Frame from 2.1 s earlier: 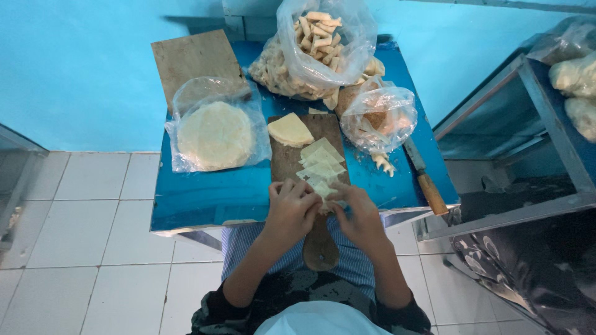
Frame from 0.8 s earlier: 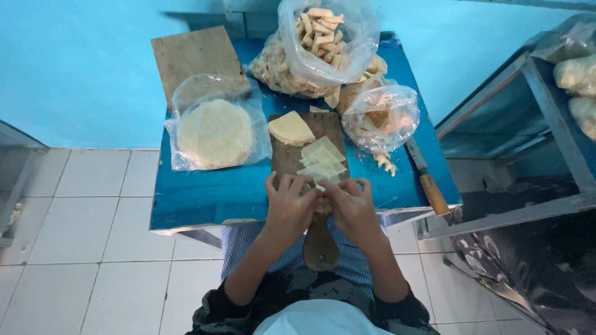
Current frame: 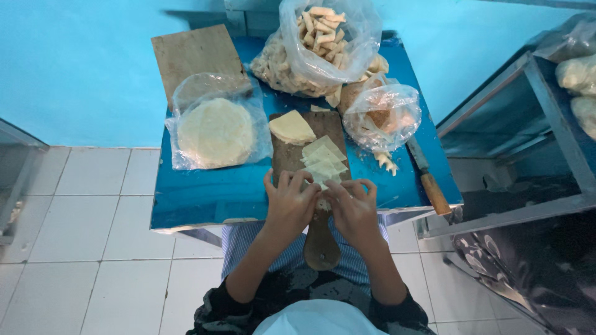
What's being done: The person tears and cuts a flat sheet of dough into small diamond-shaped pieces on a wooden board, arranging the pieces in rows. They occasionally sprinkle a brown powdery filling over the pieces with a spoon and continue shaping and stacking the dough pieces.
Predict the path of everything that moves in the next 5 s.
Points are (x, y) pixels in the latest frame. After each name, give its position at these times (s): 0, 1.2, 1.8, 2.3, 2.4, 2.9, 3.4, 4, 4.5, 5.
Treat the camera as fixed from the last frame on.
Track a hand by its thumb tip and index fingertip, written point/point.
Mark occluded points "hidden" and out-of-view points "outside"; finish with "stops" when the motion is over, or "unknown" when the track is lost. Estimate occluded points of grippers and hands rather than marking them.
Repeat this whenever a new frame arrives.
left hand: (316, 195)/(316, 190) (327, 187)/(315, 159) (299, 189)/(288, 168) (314, 205)/(307, 190) (314, 202)/(309, 189) (318, 181)/(331, 174) (321, 176)/(321, 167) (319, 171)/(319, 170) (314, 171)/(317, 170) (315, 171)/(315, 166)
right hand: (331, 197)/(328, 182) (332, 190)/(343, 155) (404, 85)/(421, 67) (390, 126)/(396, 116) (392, 123)/(396, 115) (380, 127)/(388, 116) (379, 129)/(387, 115) (380, 126)/(388, 115) (385, 127)/(394, 116) (402, 126)/(411, 120)

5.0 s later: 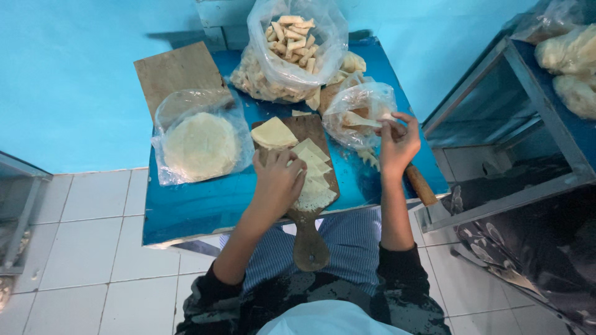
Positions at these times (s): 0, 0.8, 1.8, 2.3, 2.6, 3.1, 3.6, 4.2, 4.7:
white plastic spoon: (364, 121) (366, 124) (327, 189) (327, 192) (328, 193) (329, 190) (379, 124) (355, 126) (355, 126)
left hand: (303, 174)/(303, 170) (301, 205)/(294, 194) (301, 195)/(296, 184) (300, 195)/(296, 185) (301, 195)/(297, 186) (304, 195)/(301, 185) (307, 200)/(308, 190) (312, 205)/(313, 200) (316, 203)/(316, 193)
right hand: (386, 122)/(394, 115) (388, 123)/(397, 116) (359, 188)/(367, 177) (362, 192)/(370, 186) (363, 193)/(374, 186) (365, 194)/(378, 186) (396, 135)/(413, 120) (338, 197)/(346, 176) (323, 203)/(327, 181)

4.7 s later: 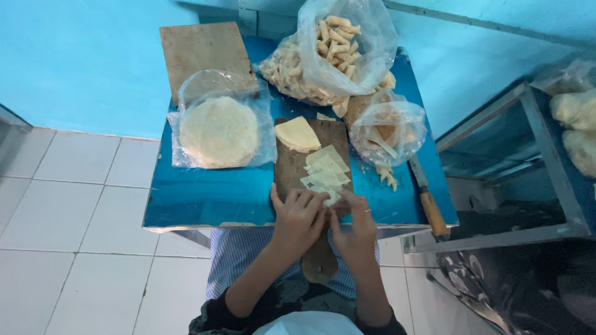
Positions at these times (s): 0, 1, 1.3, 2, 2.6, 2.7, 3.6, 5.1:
left hand: (323, 210)/(325, 200) (318, 211)/(317, 205) (317, 209)/(316, 203) (317, 213)/(315, 208) (314, 213)/(315, 209) (314, 212)/(315, 207) (318, 219)/(317, 212) (316, 206)/(318, 202)
right hand: (331, 211)/(342, 192) (331, 218)/(332, 198) (325, 207)/(330, 196) (326, 214)/(329, 203) (328, 212)/(331, 195) (329, 213)/(331, 200) (330, 211)/(334, 190) (330, 216)/(334, 202)

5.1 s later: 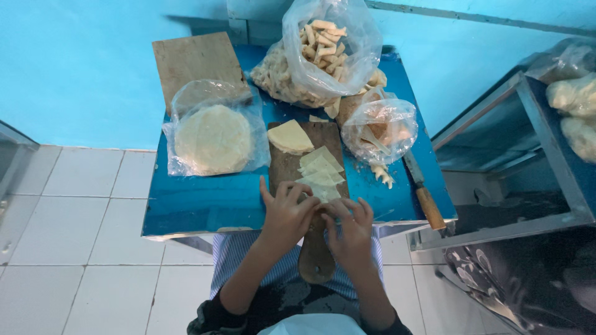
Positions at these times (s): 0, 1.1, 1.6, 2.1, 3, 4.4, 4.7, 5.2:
thin pale dough wrapper: (321, 205) (321, 192) (395, 168) (327, 120) (335, 194) hidden hidden hidden
left hand: (314, 207)/(316, 204) (312, 204)/(312, 201) (307, 196)/(307, 184) (302, 163)/(298, 142) (334, 208)/(336, 190) (273, 176)/(256, 142) (292, 193)/(285, 168) (310, 194)/(302, 181)
right hand: (328, 217)/(331, 202) (331, 192)/(332, 168) (389, 174)/(430, 170) (334, 127)/(370, 95) (341, 201)/(388, 169) (374, 153)/(386, 137) (375, 154)/(383, 134) (385, 140)/(391, 121)

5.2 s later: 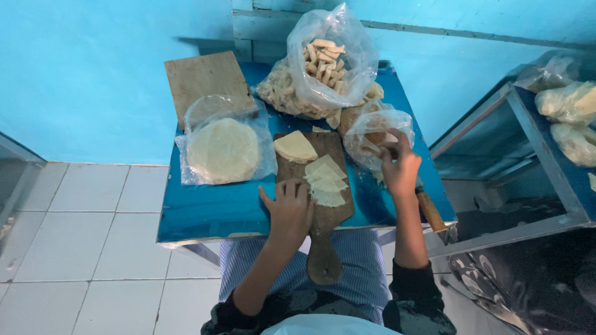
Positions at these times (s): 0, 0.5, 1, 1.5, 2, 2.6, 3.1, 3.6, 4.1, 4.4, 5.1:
white plastic spoon: (375, 146) (392, 149) (349, 195) (340, 197) (340, 193) (372, 149) stops
left hand: (315, 202)/(306, 189) (315, 194)/(311, 183) (314, 191)/(311, 180) (311, 187)/(309, 179) (313, 191)/(311, 175) (310, 197)/(314, 180) (321, 201)/(326, 188) (322, 199)/(325, 190) (324, 201)/(321, 195) (323, 202)/(321, 190) (320, 199)/(323, 189)
right hand: (384, 148)/(390, 131) (416, 155)/(428, 143) (371, 201)/(380, 189) (364, 212)/(370, 207) (367, 211)/(372, 209) (363, 189)/(378, 170) (341, 207)/(351, 178) (340, 205)/(353, 173) (339, 198)/(353, 169) (328, 199)/(345, 169) (327, 199)/(340, 172)

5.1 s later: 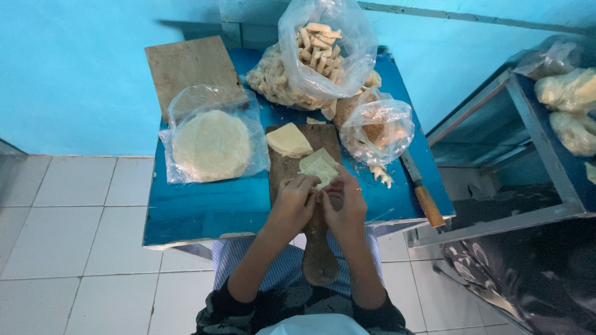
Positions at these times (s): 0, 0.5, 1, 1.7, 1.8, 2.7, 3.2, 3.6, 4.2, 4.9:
left hand: (315, 194)/(318, 183) (313, 198)/(316, 194) (314, 199)/(315, 193) (313, 209)/(316, 204) (315, 205)/(318, 199) (315, 208)/(318, 200) (315, 201)/(318, 197) (313, 201)/(316, 196) (316, 197)/(317, 191) (309, 187)/(311, 173)
right hand: (322, 194)/(336, 166) (330, 206)/(342, 176) (328, 197)/(335, 175) (329, 208)/(335, 189) (327, 206)/(336, 180) (328, 209)/(328, 189) (329, 203)/(330, 175) (328, 205)/(326, 182) (330, 200)/(326, 182) (329, 187)/(336, 161)

